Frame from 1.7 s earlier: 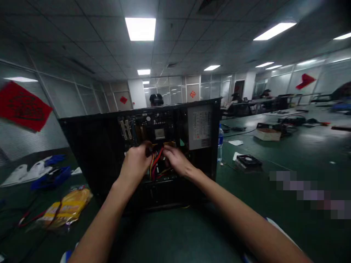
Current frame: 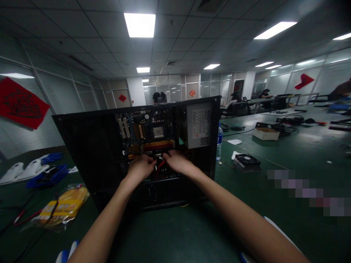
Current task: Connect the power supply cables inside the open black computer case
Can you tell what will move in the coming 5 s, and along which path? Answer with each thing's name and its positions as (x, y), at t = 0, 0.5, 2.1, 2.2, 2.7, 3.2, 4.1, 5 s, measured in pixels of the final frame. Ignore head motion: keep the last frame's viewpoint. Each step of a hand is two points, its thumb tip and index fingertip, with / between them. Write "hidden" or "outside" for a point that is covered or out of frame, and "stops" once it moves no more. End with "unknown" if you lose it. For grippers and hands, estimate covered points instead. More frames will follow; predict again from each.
right hand: (164, 154)/(166, 159) (163, 154)/(165, 159) (162, 155)/(162, 160) (162, 154)/(161, 159) (162, 156)/(158, 160) (162, 156)/(158, 160) (160, 151)/(163, 161) (160, 168)/(165, 170)

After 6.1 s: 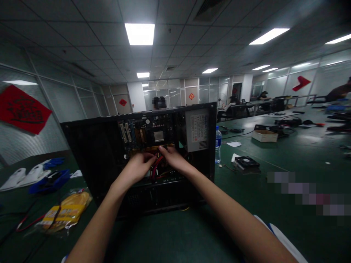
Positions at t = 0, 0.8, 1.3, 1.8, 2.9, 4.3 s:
left hand: (155, 157)/(158, 161) (156, 166)/(156, 170) (156, 165)/(157, 169) (155, 165)/(155, 168) (157, 165)/(158, 171) (158, 163)/(158, 168)
right hand: (159, 147)/(159, 157) (159, 154)/(162, 160) (159, 154)/(163, 161) (159, 154)/(162, 161) (161, 158)/(159, 162) (160, 160)/(156, 160)

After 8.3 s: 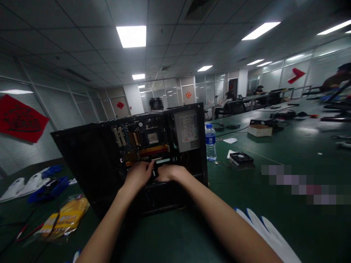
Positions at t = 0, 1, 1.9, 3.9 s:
multicolored power cable bundle with connector: (154, 175) (146, 170) (140, 174) (148, 163)
left hand: (155, 162)/(153, 172) (139, 165)/(139, 175) (135, 155)/(140, 162) unknown
right hand: (157, 182)/(159, 179) (158, 134)/(158, 154) (129, 160)/(139, 170) (148, 148)/(152, 156)

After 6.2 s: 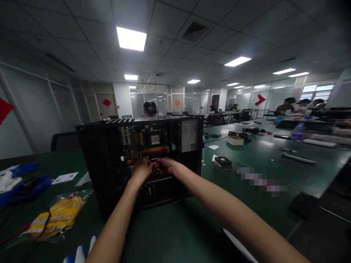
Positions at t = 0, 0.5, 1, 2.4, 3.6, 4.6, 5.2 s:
multicolored power cable bundle with connector: (156, 167) (156, 166) (158, 166) (159, 177) (156, 151) (157, 154) (157, 158)
left hand: (153, 163)/(153, 166) (154, 163)/(154, 166) (155, 162)/(155, 167) (155, 162)/(151, 171) (153, 146)/(151, 141) (155, 149)/(154, 146) (155, 152)/(158, 148)

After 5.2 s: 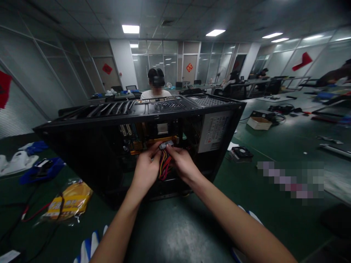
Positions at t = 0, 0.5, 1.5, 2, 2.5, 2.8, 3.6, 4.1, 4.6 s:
left hand: (162, 151)/(165, 143) (160, 155)/(164, 158) (157, 160)/(158, 164) (155, 159)/(155, 163) (158, 159)/(159, 163) (158, 159)/(160, 162) (159, 159)/(160, 163) stops
right hand: (166, 146)/(163, 153) (161, 147)/(163, 151) (164, 149)/(163, 156) (165, 149)/(164, 154) (163, 150)/(162, 152) (163, 149)/(163, 152) (163, 148)/(162, 156) (160, 164)/(162, 171) (161, 167)/(162, 172)

